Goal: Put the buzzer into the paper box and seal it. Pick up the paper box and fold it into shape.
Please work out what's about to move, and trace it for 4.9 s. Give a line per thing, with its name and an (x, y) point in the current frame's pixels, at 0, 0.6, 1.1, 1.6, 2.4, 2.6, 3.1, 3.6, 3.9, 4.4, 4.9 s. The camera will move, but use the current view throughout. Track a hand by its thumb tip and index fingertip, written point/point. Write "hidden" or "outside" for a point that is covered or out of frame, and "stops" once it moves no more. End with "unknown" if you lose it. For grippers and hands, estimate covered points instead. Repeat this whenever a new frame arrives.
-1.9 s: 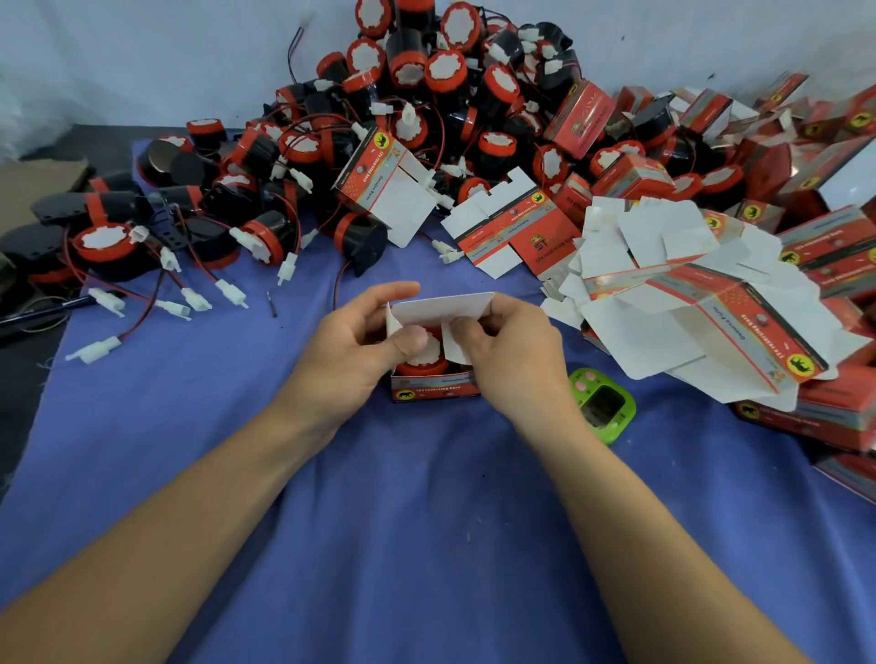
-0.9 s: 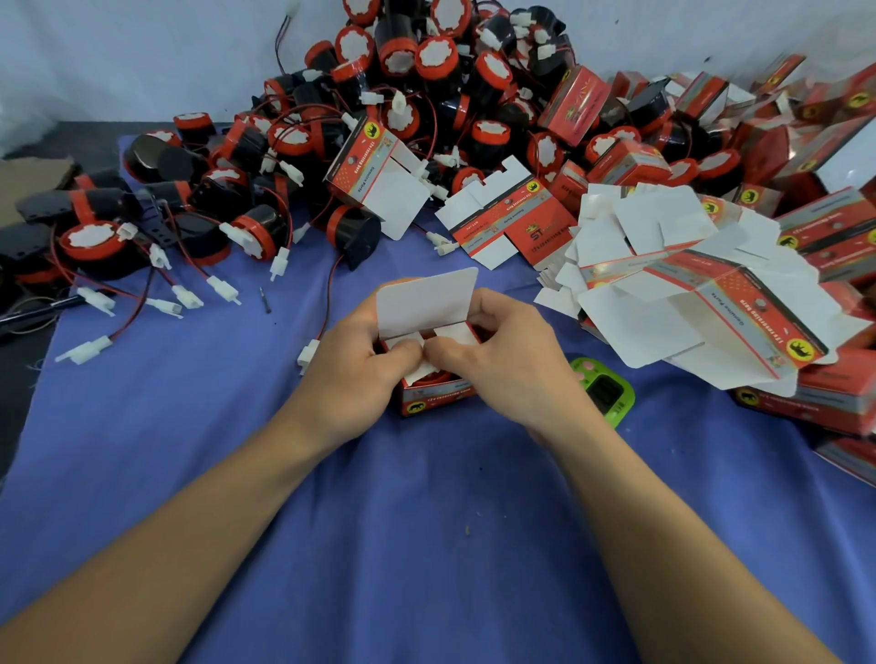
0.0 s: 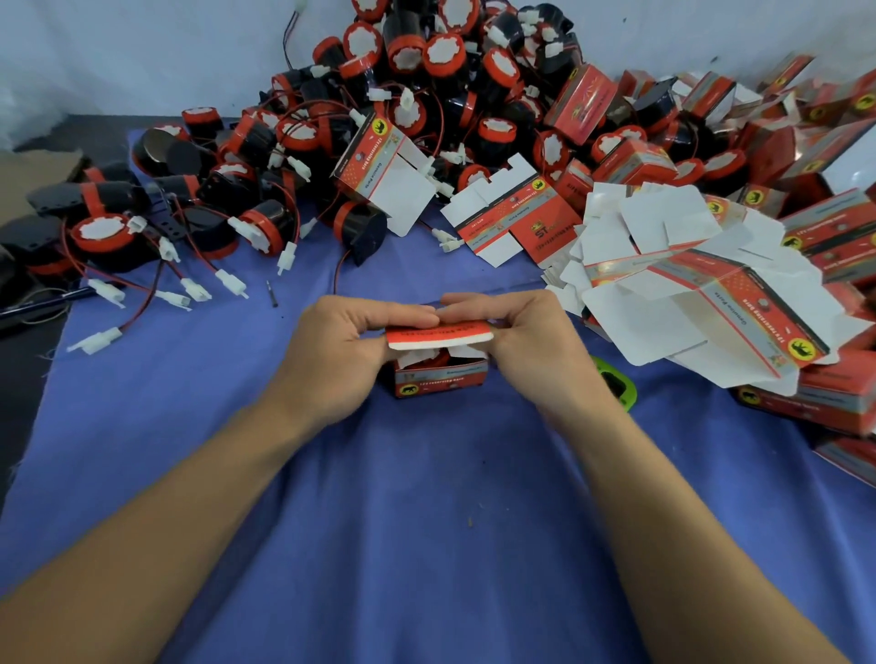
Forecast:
red paper box: (439, 360) (441, 362) (442, 360) (440, 357) (589, 136) (795, 48) (758, 137) stops
red paper box with white flaps: (725, 301) (725, 301) (725, 301) (725, 301) (725, 301) (725, 301) (830, 292) (430, 338) (410, 346) (402, 352) (425, 335)
flat red and white carton: hidden hidden hidden hidden hidden hidden hidden (641, 283) (619, 304) (567, 339) (602, 347)
left hand: (413, 337)/(437, 314) (426, 349)/(450, 316) (429, 345)/(450, 326) (428, 367)/(447, 317) (396, 293)/(411, 264) (413, 304)/(426, 281) (417, 315)/(433, 291) (394, 318)/(409, 280) (379, 285)/(409, 288) (363, 267)/(429, 287) (398, 275)/(385, 300)
right hand: (463, 333)/(435, 310) (467, 348)/(446, 319) (470, 355)/(450, 327) (472, 353)/(454, 312) (601, 171)/(580, 181) (598, 219)/(640, 154) (673, 237)/(638, 141) (457, 324)/(461, 266) (429, 345)/(455, 272) (375, 405)/(391, 318) (431, 315)/(416, 287)

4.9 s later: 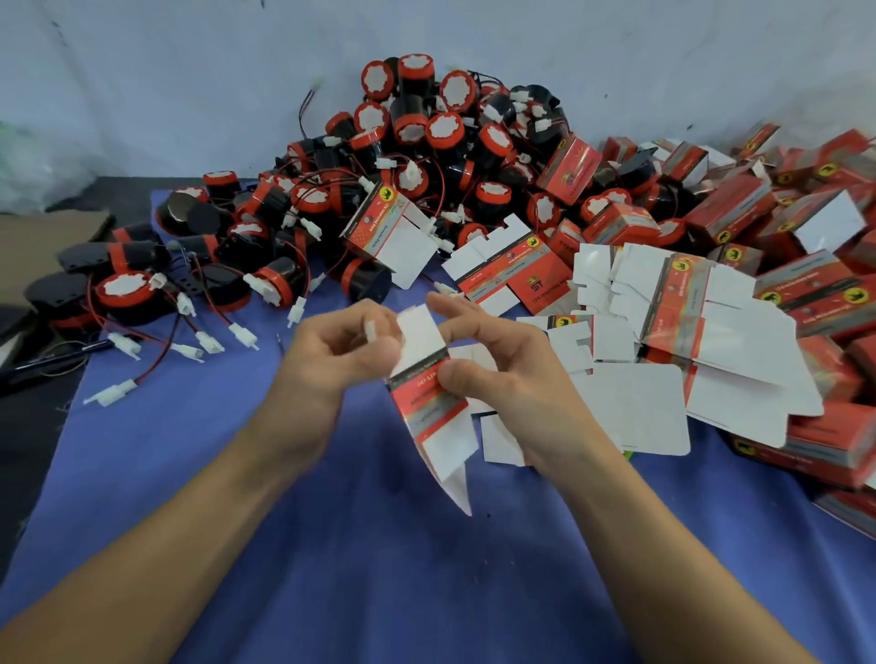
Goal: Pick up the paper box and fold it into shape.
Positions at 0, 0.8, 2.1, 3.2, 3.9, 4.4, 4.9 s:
red paper box with white flaps: (431, 397) (423, 353) (434, 392) (425, 398) (449, 402) (443, 410) (446, 411)
flat red and white carton: (595, 407) (606, 407) (606, 427) (612, 447) (619, 453) (629, 459) (635, 466)
left hand: (406, 337)/(393, 358) (375, 338)/(384, 286) (411, 346)/(431, 329) (400, 368)/(424, 310) (411, 368)/(447, 324) (428, 383)/(446, 350) (427, 366)/(446, 354)
right hand: (435, 372)/(422, 346) (458, 376)/(452, 369) (449, 398)/(480, 371) (446, 368)/(419, 348) (464, 356)/(449, 342) (465, 389)/(446, 354) (463, 349)/(448, 392)

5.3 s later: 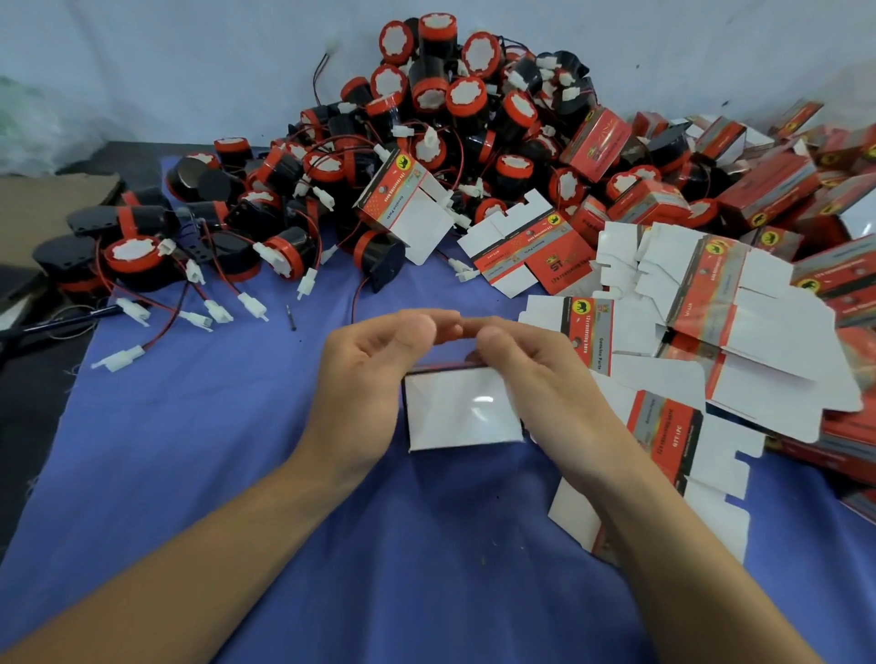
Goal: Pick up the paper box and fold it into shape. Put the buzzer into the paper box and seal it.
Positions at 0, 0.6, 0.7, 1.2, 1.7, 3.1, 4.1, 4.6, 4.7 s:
red paper box with white flaps: (460, 404) (416, 358) (394, 340) (320, 313) (406, 372) (422, 371) (425, 372) (429, 371) (431, 366)
red and black buzzer: (379, 256) (379, 256) (379, 256) (375, 250) (419, 301) (402, 367) (410, 368) (426, 371) (427, 366)
red and white unfolded carton: (405, 200) (405, 200) (405, 200) (405, 200) (417, 235) (436, 286) stops
flat red and white carton: (657, 456) (646, 460) (652, 448) (665, 421) (616, 497) (639, 483) stops
flat red and white carton: (589, 333) (589, 333) (589, 333) (589, 333) (658, 350) (620, 378) (615, 379) stops
left hand: (432, 317)/(458, 317) (376, 310)/(386, 325) (352, 297)/(364, 313) (273, 285)/(289, 291) (384, 309)/(394, 326) (414, 357)/(410, 279) (423, 376)/(441, 323) (409, 367)/(437, 327) (408, 364)/(430, 324)
right hand: (481, 325)/(441, 328) (476, 315)/(453, 307) (496, 267)/(475, 283) (373, 279)/(391, 282) (473, 270)/(482, 311) (434, 340)/(441, 346) (460, 362)/(437, 358) (465, 347)/(442, 327) (465, 336)/(461, 282)

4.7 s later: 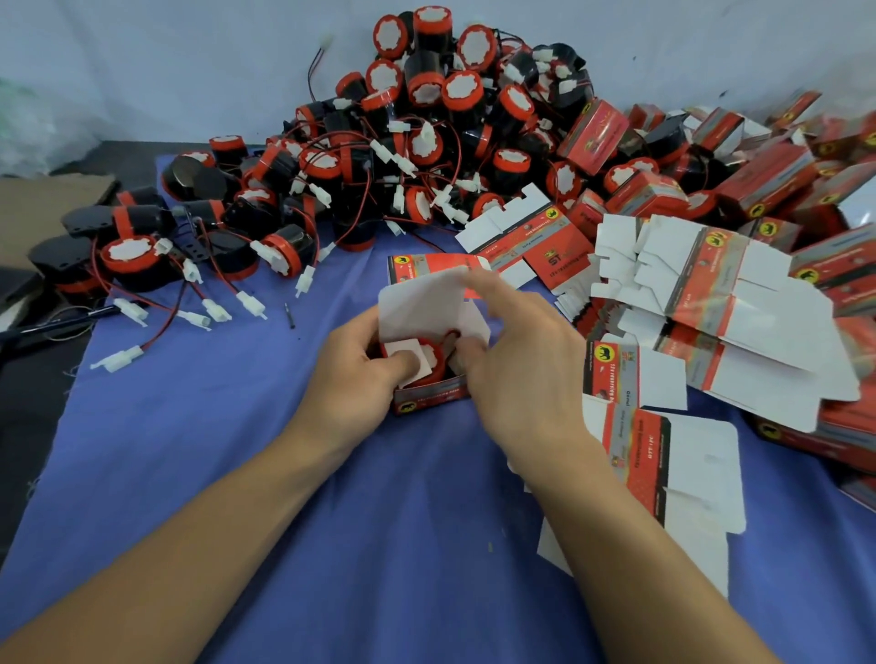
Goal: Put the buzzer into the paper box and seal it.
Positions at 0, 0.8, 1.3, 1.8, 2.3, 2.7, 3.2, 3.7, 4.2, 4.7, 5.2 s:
red paper box with white flaps: (431, 363) (429, 375) (427, 377) (427, 384) (426, 386) (423, 389) (425, 387) stops
red and black buzzer: (427, 363) (420, 374) (416, 381) hidden hidden hidden hidden hidden hidden hidden hidden
flat red and white carton: (641, 482) (618, 493) (617, 509) stops
flat red and white carton: (613, 374) (613, 374) (613, 374) (623, 375) (627, 378) stops
left hand: (408, 361)/(430, 320) (418, 320)/(427, 334) (409, 335)/(426, 325) (391, 370)/(431, 349) (413, 411)/(442, 349) (409, 385)/(435, 343) (408, 397)/(432, 351) (411, 385)/(429, 353) (410, 381)/(428, 354) (440, 369)/(433, 353) (450, 376)/(449, 346)
right hand: (465, 332)/(460, 277) (446, 366)/(427, 320) (447, 356)/(423, 345) (486, 360)/(431, 347) (455, 409)/(428, 348) (463, 388)/(422, 348) (459, 387)/(438, 355) (478, 381)/(438, 368) (484, 367)/(457, 371) (469, 382)/(449, 373) (457, 370)/(470, 377)

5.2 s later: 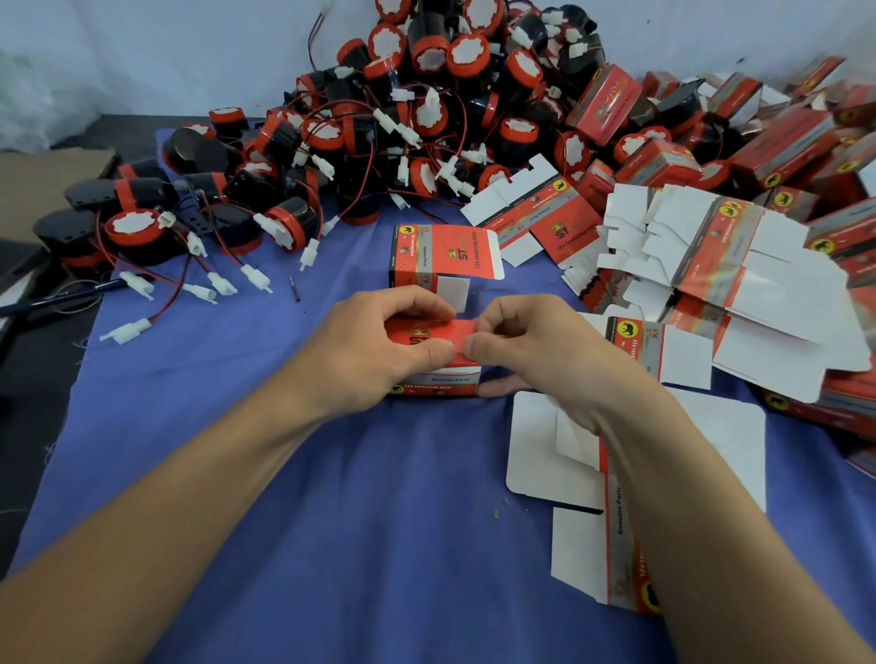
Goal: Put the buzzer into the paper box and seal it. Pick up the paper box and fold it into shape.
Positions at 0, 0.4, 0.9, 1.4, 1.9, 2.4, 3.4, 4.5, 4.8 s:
red paper box with white flaps: (435, 359) (436, 360) (432, 362) (432, 362) (441, 358) (446, 318) (441, 359) (440, 372) (444, 369)
flat red and white carton: (637, 348) (637, 348) (637, 348) (637, 348) (634, 357) (635, 358) (651, 363) (676, 375) (673, 373)
left hand: (454, 346)/(454, 318) (443, 340)/(459, 317) (437, 351)/(460, 319) (453, 369)/(459, 317) (445, 354)/(462, 308) (428, 353)/(451, 271) (434, 310)/(408, 280) (444, 342)/(453, 318) (446, 355)/(459, 327)
right hand: (462, 341)/(474, 347) (457, 351)/(477, 336) (456, 356)/(463, 331) (456, 359)/(456, 329) (455, 393)/(448, 323) (474, 356)/(444, 248) (450, 319)/(448, 287) (456, 337)/(463, 330) (474, 343)/(489, 371)

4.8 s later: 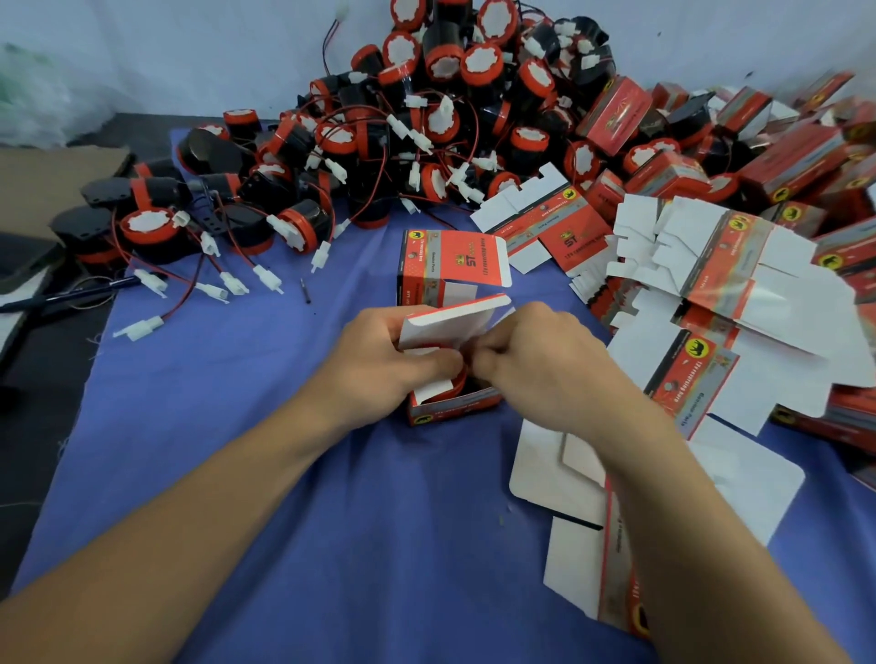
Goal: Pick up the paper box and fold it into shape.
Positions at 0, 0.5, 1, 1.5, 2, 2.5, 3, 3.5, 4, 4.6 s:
red paper box with white flaps: (452, 374) (451, 373) (459, 363) (452, 354) (438, 368) (441, 369) (441, 373) (442, 375) (441, 366) (445, 368)
red and black buzzer: (450, 382) (448, 387) (443, 383) (439, 380) (434, 376) (433, 366) (434, 380) (436, 380) (436, 366) hidden
flat red and white carton: (635, 496) (633, 493) (632, 491) (629, 499) (619, 505) (619, 503) (619, 503) (619, 503) (614, 505) (628, 509)
left hand: (455, 359)/(468, 332) (465, 355)/(469, 325) (481, 373)/(479, 297) (460, 348)/(452, 305) (455, 342)/(453, 304) (433, 311)/(446, 306) (448, 341)/(454, 311) (469, 326)/(453, 308) (419, 372)/(451, 317) (402, 361)/(443, 340)
right hand: (482, 348)/(497, 376) (476, 341)/(486, 312) (485, 340)/(476, 323) (486, 305)/(462, 320) (460, 360)/(445, 318) (467, 356)/(452, 331) (464, 354)/(444, 332) (461, 337)/(444, 319) (455, 346)/(448, 316) (483, 358)/(448, 336)

